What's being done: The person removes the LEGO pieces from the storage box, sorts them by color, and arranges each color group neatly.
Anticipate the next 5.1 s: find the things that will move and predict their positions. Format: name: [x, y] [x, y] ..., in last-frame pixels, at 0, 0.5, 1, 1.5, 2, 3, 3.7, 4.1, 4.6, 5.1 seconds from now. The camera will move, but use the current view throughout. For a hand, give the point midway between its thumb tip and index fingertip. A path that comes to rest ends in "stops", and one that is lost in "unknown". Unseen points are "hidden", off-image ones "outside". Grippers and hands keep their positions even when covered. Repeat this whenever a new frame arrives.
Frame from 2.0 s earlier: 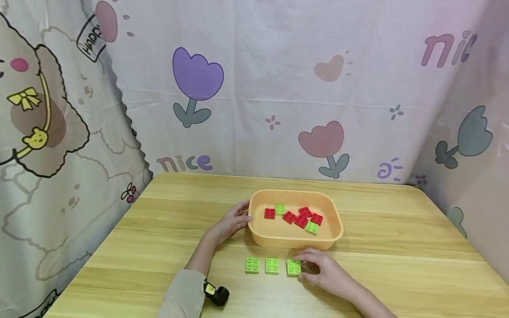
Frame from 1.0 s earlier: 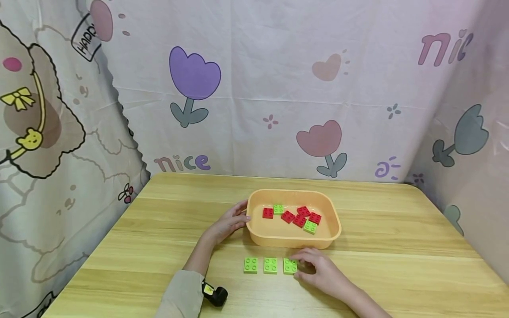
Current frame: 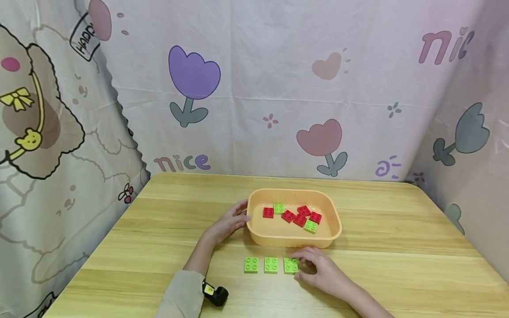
green LEGO brick: [311, 226] [311, 226] [311, 226] [311, 226] [311, 226] hidden [292, 230] stops
right hand: [287, 269] [289, 266] [291, 256] [294, 233] [295, 223] [274, 226] [290, 229] [291, 233] stops

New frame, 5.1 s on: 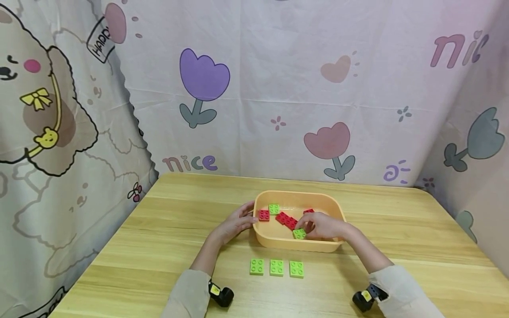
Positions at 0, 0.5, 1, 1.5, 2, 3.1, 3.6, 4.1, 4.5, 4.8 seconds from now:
green LEGO brick: [299, 234] [299, 227] [305, 222] [311, 229] [316, 245] [317, 264] [316, 268] stops
right hand: [297, 237] [296, 231] [302, 227] [307, 232] [311, 249] [315, 268] [313, 273] stops

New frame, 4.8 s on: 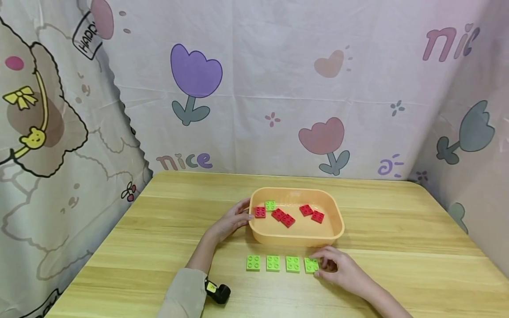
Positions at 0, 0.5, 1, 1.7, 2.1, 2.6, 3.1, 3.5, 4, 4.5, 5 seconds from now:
right hand: [309, 271] [308, 269] [308, 268] [308, 266] [299, 256] [283, 230] [275, 214] [273, 208] [267, 209] stops

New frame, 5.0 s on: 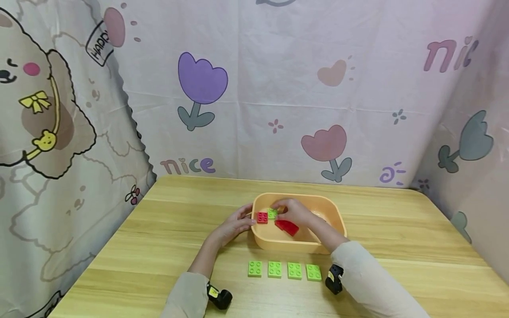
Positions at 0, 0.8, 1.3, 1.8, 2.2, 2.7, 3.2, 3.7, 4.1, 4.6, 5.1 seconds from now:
green LEGO brick: [273, 214] [273, 214] [274, 213] [280, 218] [289, 222] [298, 225] [313, 231] [328, 243] [335, 255] [336, 263] [337, 268]
right hand: [269, 216] [268, 217] [270, 215] [277, 222] [286, 225] [296, 229] [311, 235] [326, 247] [335, 259] [335, 267] [335, 273]

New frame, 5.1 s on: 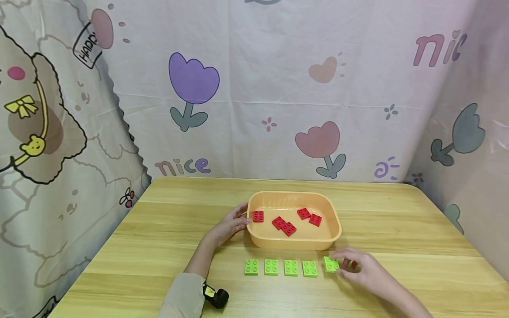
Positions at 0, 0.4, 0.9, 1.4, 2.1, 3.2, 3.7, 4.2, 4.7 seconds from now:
right hand: [330, 269] [329, 272] [329, 274] [329, 271] [322, 256] [290, 228] [283, 228] [283, 232] [285, 233]

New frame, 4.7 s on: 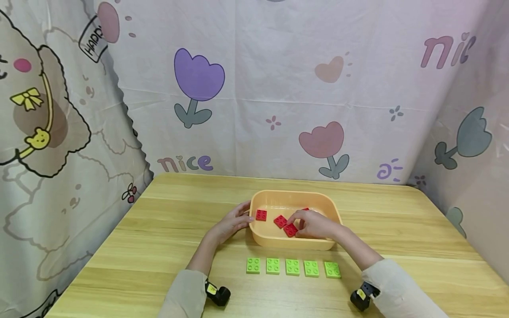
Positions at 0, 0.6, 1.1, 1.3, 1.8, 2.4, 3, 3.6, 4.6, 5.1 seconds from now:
red LEGO brick: [290, 230] [291, 226] [291, 226] [289, 226] [283, 231] [269, 253] [258, 269] [254, 281] [252, 287] [252, 287]
right hand: [287, 232] [288, 230] [288, 229] [287, 230] [280, 237] [265, 259] [255, 274] [248, 287] [247, 293] [247, 293]

